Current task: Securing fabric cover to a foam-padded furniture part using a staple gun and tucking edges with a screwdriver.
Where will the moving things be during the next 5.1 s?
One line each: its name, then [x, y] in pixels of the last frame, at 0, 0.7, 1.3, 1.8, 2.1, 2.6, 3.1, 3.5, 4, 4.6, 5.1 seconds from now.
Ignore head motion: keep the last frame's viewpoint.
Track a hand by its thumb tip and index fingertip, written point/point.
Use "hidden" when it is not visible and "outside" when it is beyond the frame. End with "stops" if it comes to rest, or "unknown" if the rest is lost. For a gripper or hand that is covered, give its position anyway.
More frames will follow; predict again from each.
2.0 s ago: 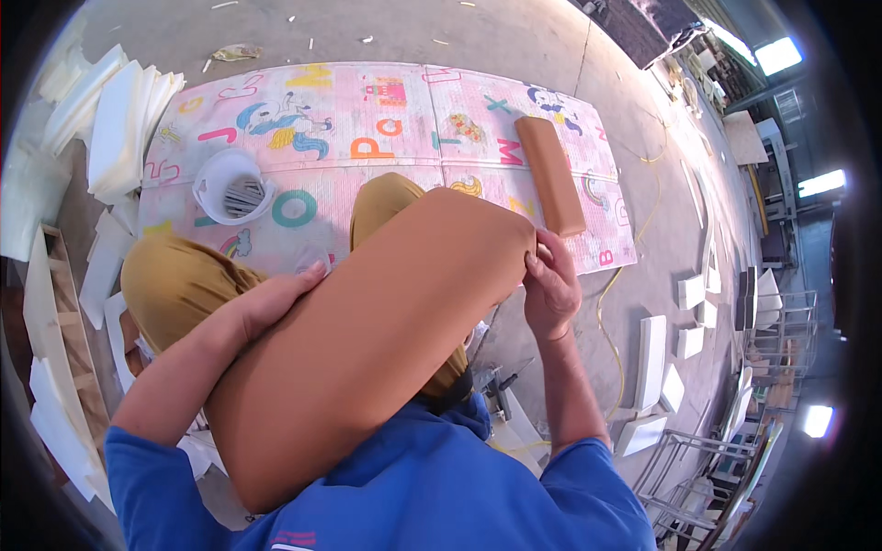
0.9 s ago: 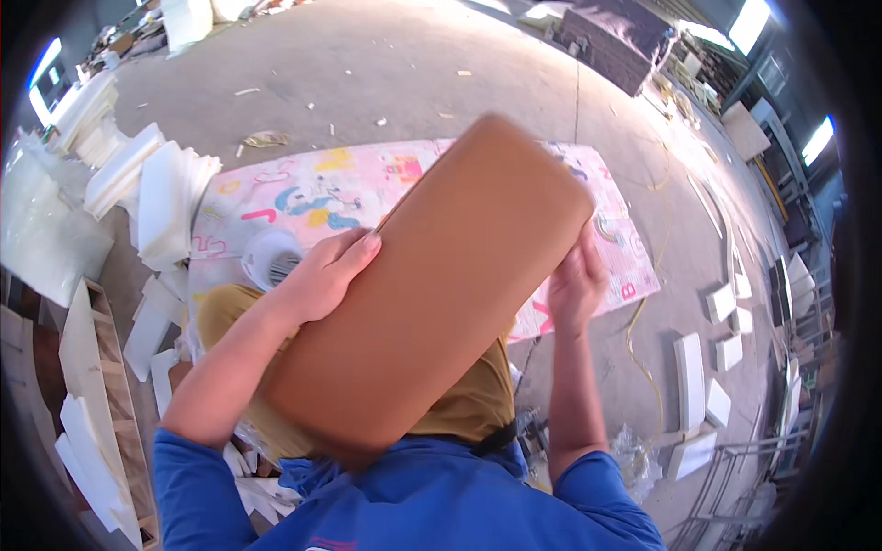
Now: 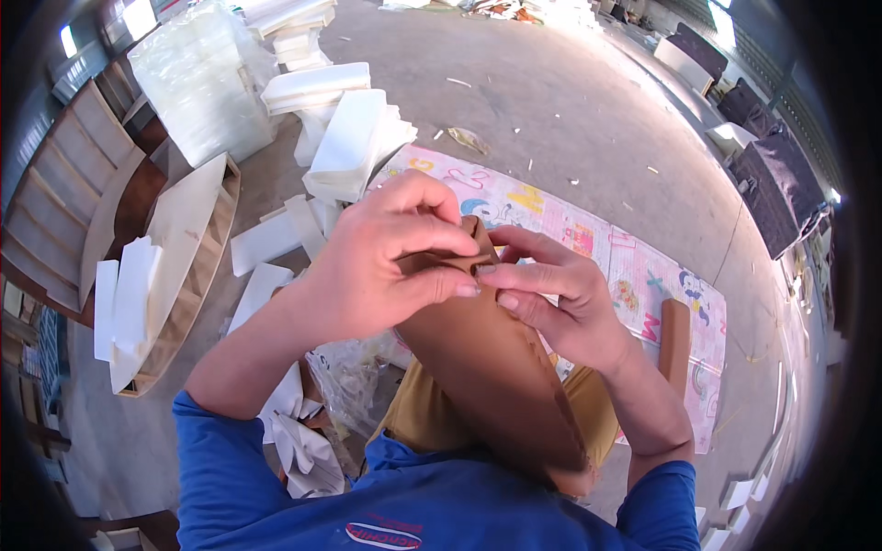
large brown upholstered panel: [493, 361] [494, 365] [486, 377] [483, 383] [488, 381] [495, 380] [487, 378] [476, 394] [483, 393] [474, 398] [490, 399]
left hand: [458, 290]/[469, 252] [455, 306]/[464, 284] [448, 316]/[463, 295] [459, 311]/[465, 292] [471, 291]/[463, 285] [484, 287]/[478, 268] [474, 317]/[469, 287] [458, 340]/[460, 311] [485, 309]/[460, 297] [467, 319]/[472, 295] [487, 300]/[476, 295]
right hand: [502, 302]/[485, 274] [485, 308]/[496, 282] [482, 327]/[495, 298] [473, 326]/[480, 299] [495, 360]/[515, 317] [492, 316]/[509, 312] [501, 321]/[512, 323] [484, 340]/[506, 328] [497, 329]/[506, 320] [480, 322]/[485, 319] [486, 364]/[511, 336]

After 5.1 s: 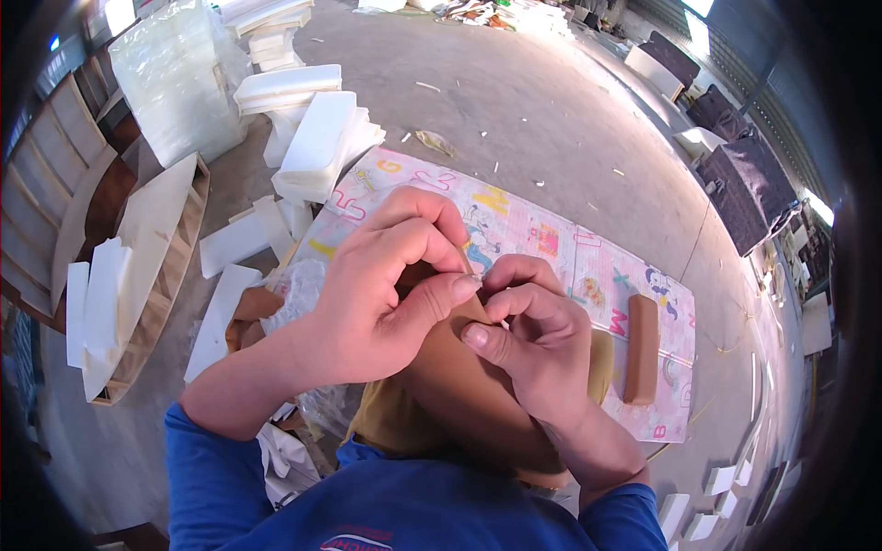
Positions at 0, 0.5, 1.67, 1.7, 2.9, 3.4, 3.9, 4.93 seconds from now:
large brown upholstered panel: [466, 379] [452, 376] [459, 361] [460, 361] [382, 355] [486, 367] [473, 353] [445, 353]
grey and red pneumatic staple gun: hidden hidden hidden hidden [515, 504] [531, 510] [688, 291] [550, 228]
left hand: [458, 282]/[447, 277] [422, 263]/[422, 239] [426, 254]/[421, 226] [425, 254]/[421, 227] [355, 135]/[363, 124] [431, 227]/[434, 206] [434, 246]/[438, 222] [435, 248]/[439, 226]
right hand: [459, 346]/[482, 318] [438, 300]/[450, 303] [491, 260]/[479, 254] [493, 267]/[482, 254] [490, 513]/[506, 513] [525, 505]/[532, 500] [697, 318]/[688, 276] [597, 258]/[576, 210]

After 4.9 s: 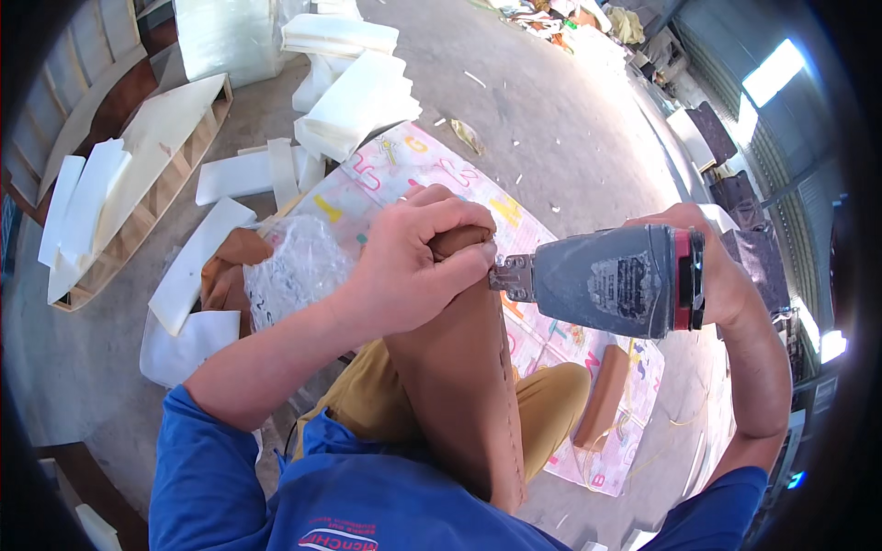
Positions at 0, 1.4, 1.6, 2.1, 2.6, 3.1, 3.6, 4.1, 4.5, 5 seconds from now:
large brown upholstered panel: [458, 372] [471, 370] [475, 370] [477, 381] [482, 395] [484, 395] [480, 390] [477, 387] [482, 391] [488, 397]
grey and red pneumatic staple gun: [606, 280] [612, 296] [608, 280] [646, 241] [644, 302] [600, 323] [601, 317] [604, 313] [597, 317] [622, 275]
left hand: [483, 258]/[493, 236] [494, 256]/[504, 238] [496, 252]/[504, 239] [497, 241]/[507, 230] [500, 294]/[500, 242] [506, 290]/[496, 255] [508, 285]/[497, 257] [496, 262]/[495, 254] [510, 268]/[499, 255] [517, 267]/[503, 244]
right hand: [641, 326]/[636, 271] [637, 316]/[611, 258] [634, 298]/[614, 257] [658, 290]/[666, 258] [656, 340]/[669, 297] [623, 338]/[616, 299] [621, 337]/[617, 297] [621, 333]/[616, 291] [617, 330]/[608, 292] [640, 315]/[649, 264]

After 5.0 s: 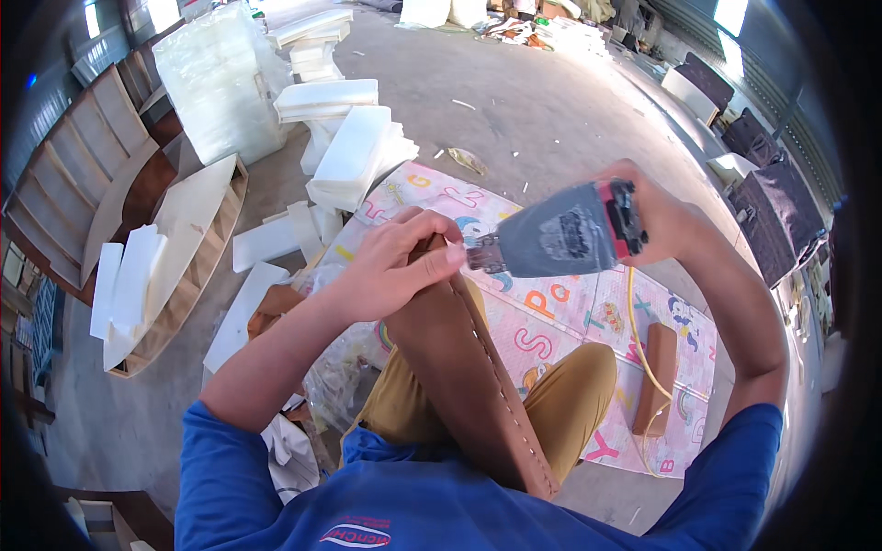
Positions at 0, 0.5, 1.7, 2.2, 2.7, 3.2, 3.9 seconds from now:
grey and red pneumatic staple gun: [558, 234] [564, 300] [550, 296] [544, 291] [569, 297] [556, 308] [552, 312]
left hand: [454, 255]/[448, 241] [452, 290]/[445, 247] [450, 287]/[447, 249] [453, 285]/[450, 246] [454, 300]/[451, 242] stops
right hand: [591, 266]/[581, 216] [591, 309]/[570, 275] [575, 298]/[545, 265] [572, 285]/[547, 262] [592, 307]/[581, 277] [576, 317]/[565, 286] [576, 307]/[547, 282]

